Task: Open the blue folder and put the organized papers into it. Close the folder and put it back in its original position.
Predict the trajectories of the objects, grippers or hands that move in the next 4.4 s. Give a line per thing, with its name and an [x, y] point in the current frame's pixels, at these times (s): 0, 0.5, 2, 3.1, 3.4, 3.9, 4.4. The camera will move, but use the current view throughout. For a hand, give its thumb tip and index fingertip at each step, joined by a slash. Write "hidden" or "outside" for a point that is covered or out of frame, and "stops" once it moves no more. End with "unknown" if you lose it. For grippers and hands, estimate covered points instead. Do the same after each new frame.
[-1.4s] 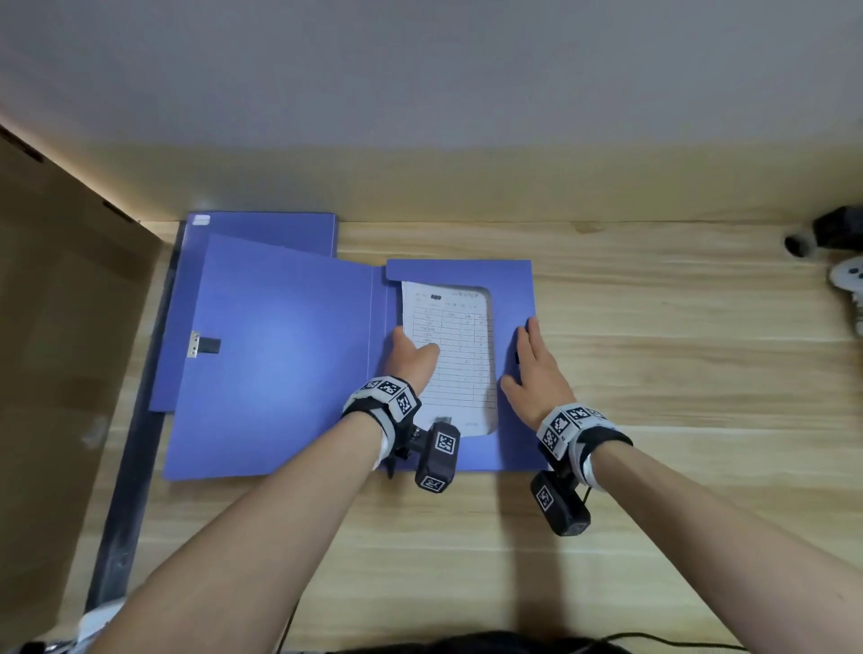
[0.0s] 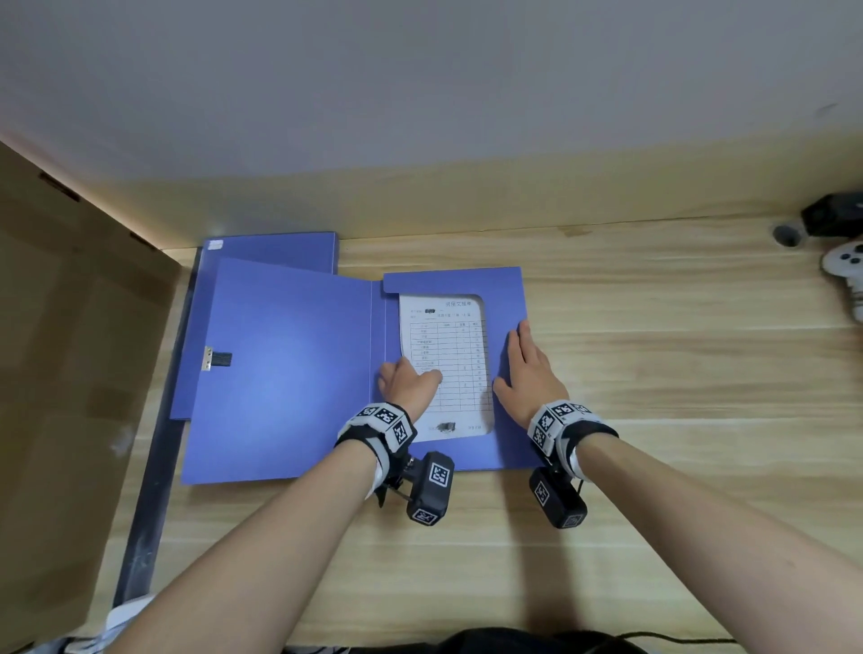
blue box folder: [375, 369] [375, 369] [457, 355] [436, 348] [354, 321] [285, 312] [287, 320]
left hand: [433, 376]/[417, 374] [324, 382]/[296, 359] [409, 382]/[396, 391] [385, 379]/[343, 361] [289, 355]/[244, 340] [218, 343]/[194, 331] [219, 344]/[176, 326]
right hand: [499, 377]/[515, 332] [512, 397]/[525, 348] [523, 358]/[521, 357] [487, 378]/[493, 379] [394, 349]/[394, 334] [298, 342]/[311, 319] [304, 352]/[305, 323]

